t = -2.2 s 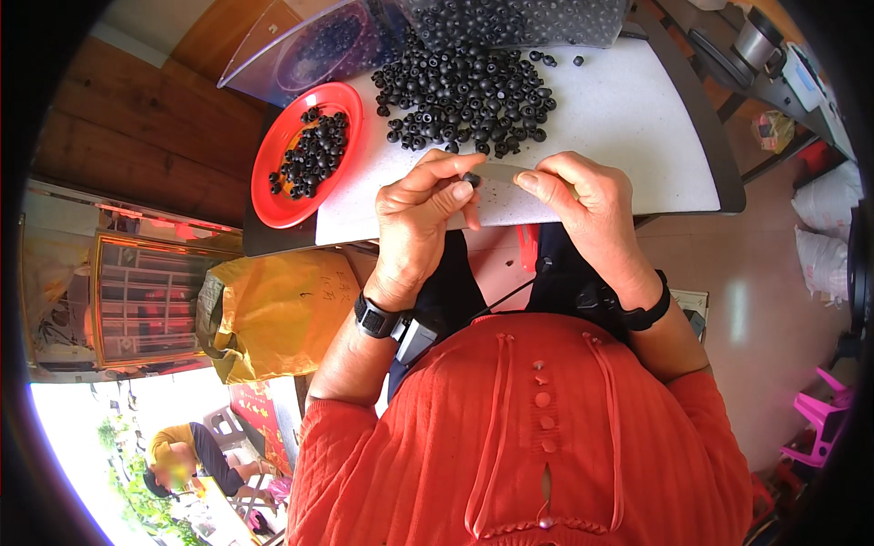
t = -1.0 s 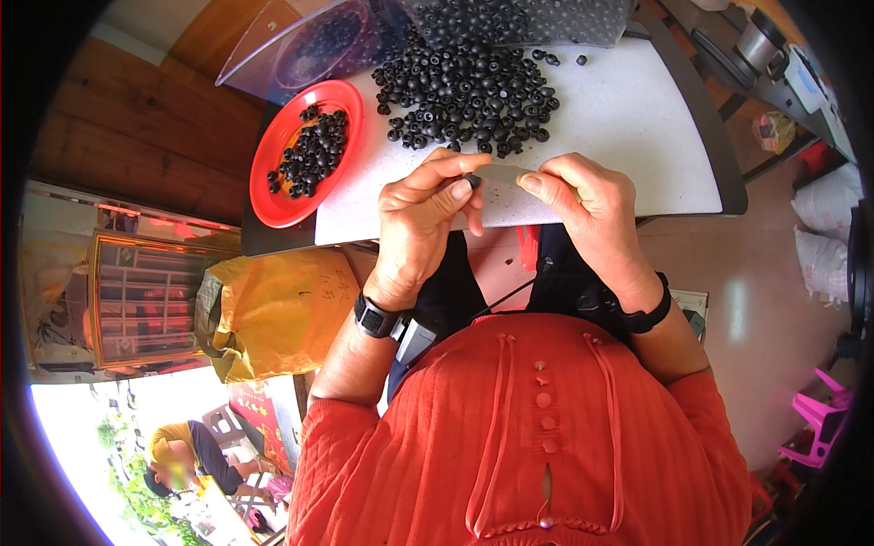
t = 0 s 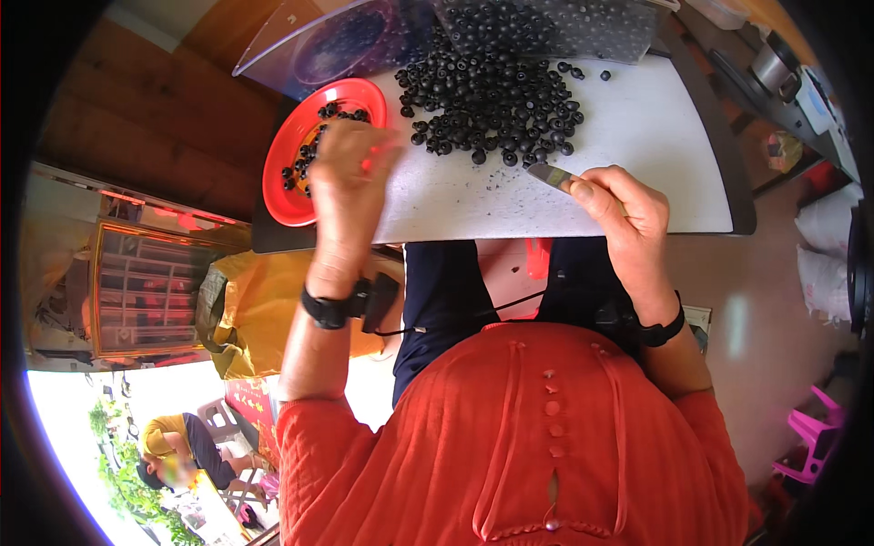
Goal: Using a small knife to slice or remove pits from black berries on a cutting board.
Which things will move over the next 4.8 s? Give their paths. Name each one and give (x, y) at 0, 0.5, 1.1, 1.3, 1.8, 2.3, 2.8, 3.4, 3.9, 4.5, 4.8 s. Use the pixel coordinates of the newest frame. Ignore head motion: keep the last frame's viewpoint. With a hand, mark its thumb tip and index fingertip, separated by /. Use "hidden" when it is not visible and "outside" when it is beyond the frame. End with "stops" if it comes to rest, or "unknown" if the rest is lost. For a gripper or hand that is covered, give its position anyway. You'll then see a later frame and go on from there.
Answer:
small knife: (557, 179) (553, 185) (546, 189) (549, 189) (547, 188) (541, 185) (535, 183) (533, 183) (532, 186) (530, 190) (542, 184)
black berry: hidden (472, 168) (456, 169) (459, 167) (460, 165) (465, 173) (486, 178) (494, 184) (493, 187) (494, 190) (498, 181)
left hand: (397, 156)/(394, 139) (464, 173)/(471, 161) (457, 175)/(453, 164) (453, 177)/(449, 162) (453, 170)/(455, 158) (460, 182)/(470, 169) (483, 184)/(498, 164) (490, 189)/(503, 164) stops
right hand: (574, 184)/(577, 188) (573, 190)/(574, 192) (566, 193)/(572, 195) (567, 192)/(573, 196) (566, 192)/(573, 195) (560, 190)/(571, 194) (552, 187)/(568, 197) (550, 185)/(569, 196) (547, 190)/(567, 198) (544, 194)/(567, 200) (555, 186)/(569, 193)

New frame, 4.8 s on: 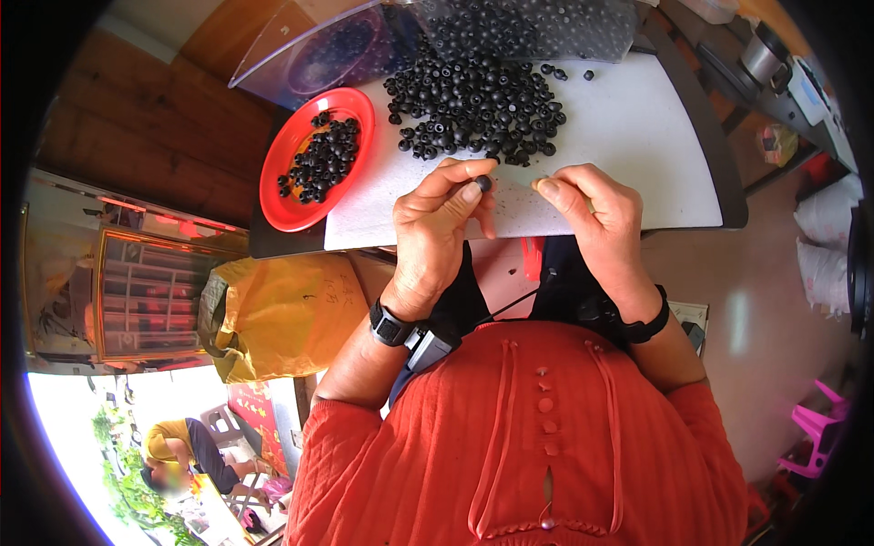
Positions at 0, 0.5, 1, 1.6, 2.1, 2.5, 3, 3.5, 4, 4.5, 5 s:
small knife: (526, 184) (528, 188) (550, 168) (542, 169) (538, 169) (531, 178) (529, 179) (525, 181) (523, 185) (518, 186) (532, 192)
black berry: (482, 183) (321, 144) hidden hidden hidden hidden hidden hidden hidden hidden hidden
black berry: hidden hidden hidden hidden hidden (502, 197) (495, 185) (489, 184) (489, 188) (488, 189) (501, 189)
left hand: (475, 185)/(489, 168) (332, 154)/(331, 134) (498, 164)/(480, 119) (447, 197)/(451, 169) (478, 182)/(490, 167) (493, 205)/(501, 187) (485, 185)/(496, 168) (485, 188)/(501, 163) (485, 190)/(503, 169) (486, 191)/(502, 170) (492, 196)/(507, 176)
right hand: (539, 186)/(553, 192) (545, 193)/(554, 195) (563, 178)/(564, 180) (560, 179)/(560, 183) (558, 178)/(559, 184) (552, 183)/(558, 188) (547, 181)/(563, 194) (540, 184)/(564, 201) (537, 189)/(562, 205) (537, 188)/(562, 201) (546, 193)/(558, 198)

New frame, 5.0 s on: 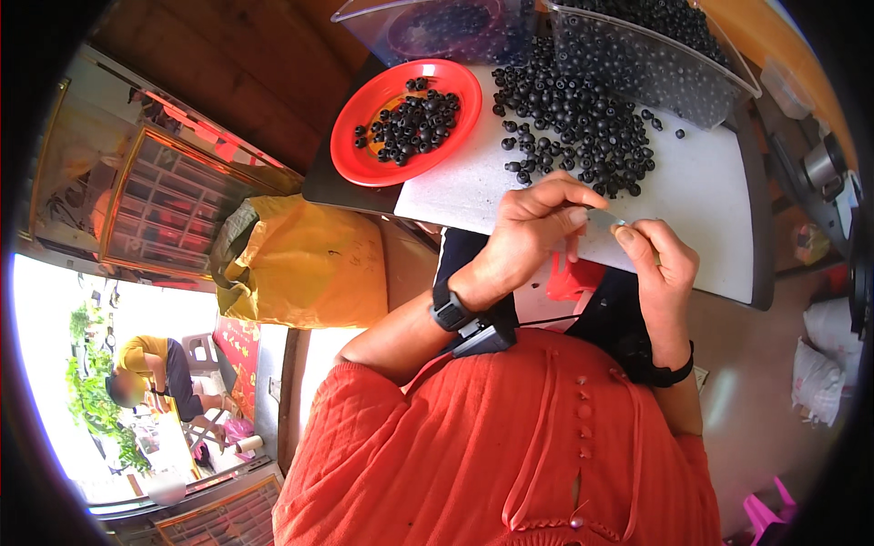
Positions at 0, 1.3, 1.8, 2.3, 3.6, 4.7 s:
black berry: hidden (543, 201) (551, 194) (555, 202) (577, 206) (573, 207)
left hand: (575, 214)/(596, 201) (538, 207)/(539, 193) (542, 200)/(550, 190) (550, 207)/(555, 194) (575, 207)/(593, 188) (571, 208)/(591, 194)

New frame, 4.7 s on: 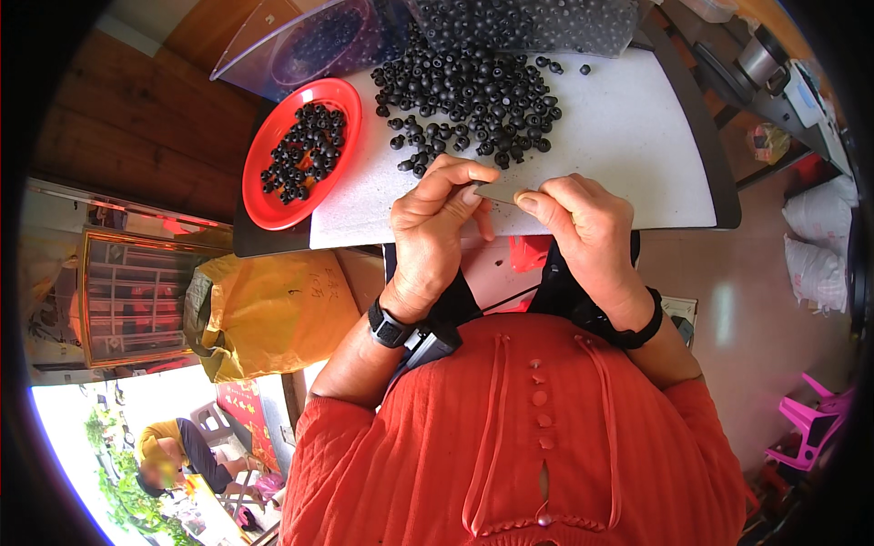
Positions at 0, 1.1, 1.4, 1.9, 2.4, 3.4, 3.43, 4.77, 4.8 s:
small knife: (508, 195) (511, 187) (510, 188) (510, 189) (504, 193) (522, 184) (524, 183) (514, 176) (514, 176)
left hand: (475, 188)/(492, 167) (473, 190)/(488, 170) (474, 190)/(487, 172) (473, 189)/(486, 171) (475, 187)/(490, 170) (458, 177)/(469, 159) (462, 177)/(474, 159) (470, 182)/(486, 159) (470, 182)/(487, 159)

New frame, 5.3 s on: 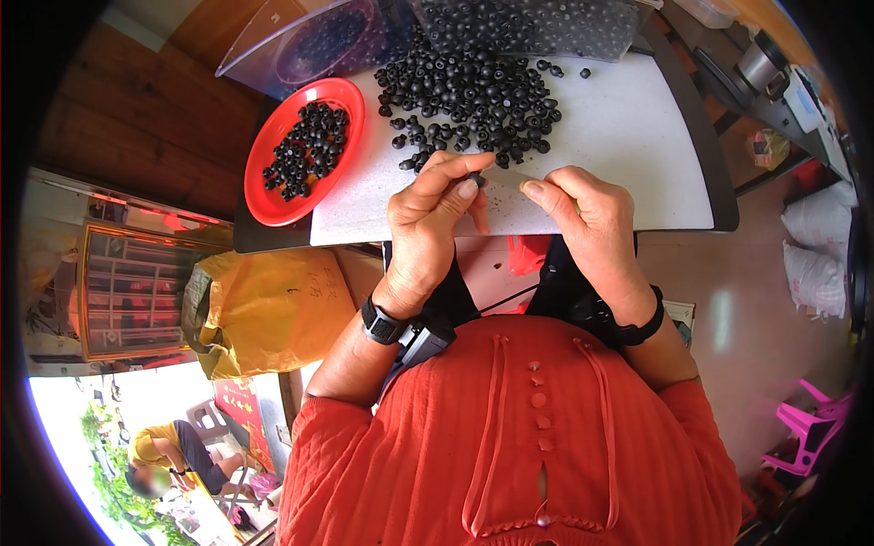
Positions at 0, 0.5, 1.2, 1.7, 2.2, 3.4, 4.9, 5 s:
small knife: (513, 182) (510, 185) (527, 187) (535, 192) (516, 207) (520, 190) (513, 186) (509, 189)
black berry: hidden hidden hidden hidden hidden (402, 160) (480, 184) (477, 182)
left hand: (474, 185)/(490, 163) (473, 185)/(489, 165) (347, 151)/(339, 94) (216, 311)/outside unknown
right hand: (530, 186)/(553, 201) (525, 190)/(552, 202) (542, 190)/(552, 196) (547, 195)/(561, 197) (543, 213)/(555, 214) (537, 192)/(552, 198) (527, 191)/(546, 199) (524, 192)/(545, 200)

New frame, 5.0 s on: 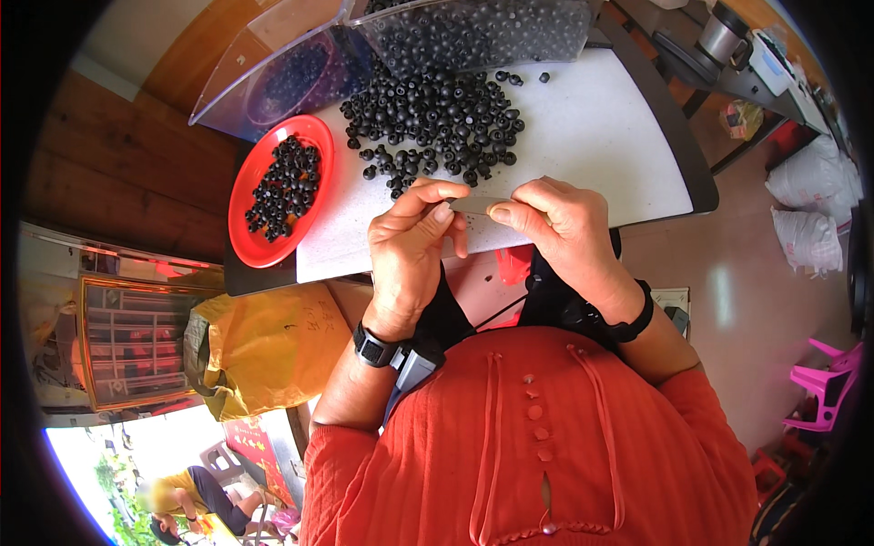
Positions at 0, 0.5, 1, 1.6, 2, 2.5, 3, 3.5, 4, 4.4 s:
small knife: (482, 206) (493, 203) (490, 207) (489, 200) (482, 201) (482, 200) (480, 201) (480, 205) (496, 202) (556, 172)
black berry: (449, 203) (279, 169) hidden hidden hidden hidden hidden hidden hidden hidden
black berry: hidden hidden hidden (418, 199) (440, 205) (445, 206) (445, 207) (445, 207) hidden hidden
left hand: (447, 205)/(462, 185) (293, 174)/(293, 155) (402, 199)/(390, 197) (415, 208)/(415, 193) (429, 208)/(443, 189) (441, 211)/(453, 183) (438, 207)/(452, 183) (437, 207)/(452, 187) (290, 189)/(288, 161) (396, 195)/(399, 178)
right hand: (497, 207)/(519, 212) (509, 205)/(527, 211) (506, 208)/(525, 208) (504, 205)/(521, 208) (496, 203)/(514, 209) (497, 202)/(517, 210) (497, 203)/(515, 210) (493, 207)/(518, 214) (510, 206)/(523, 207) (560, 186)/(550, 176)

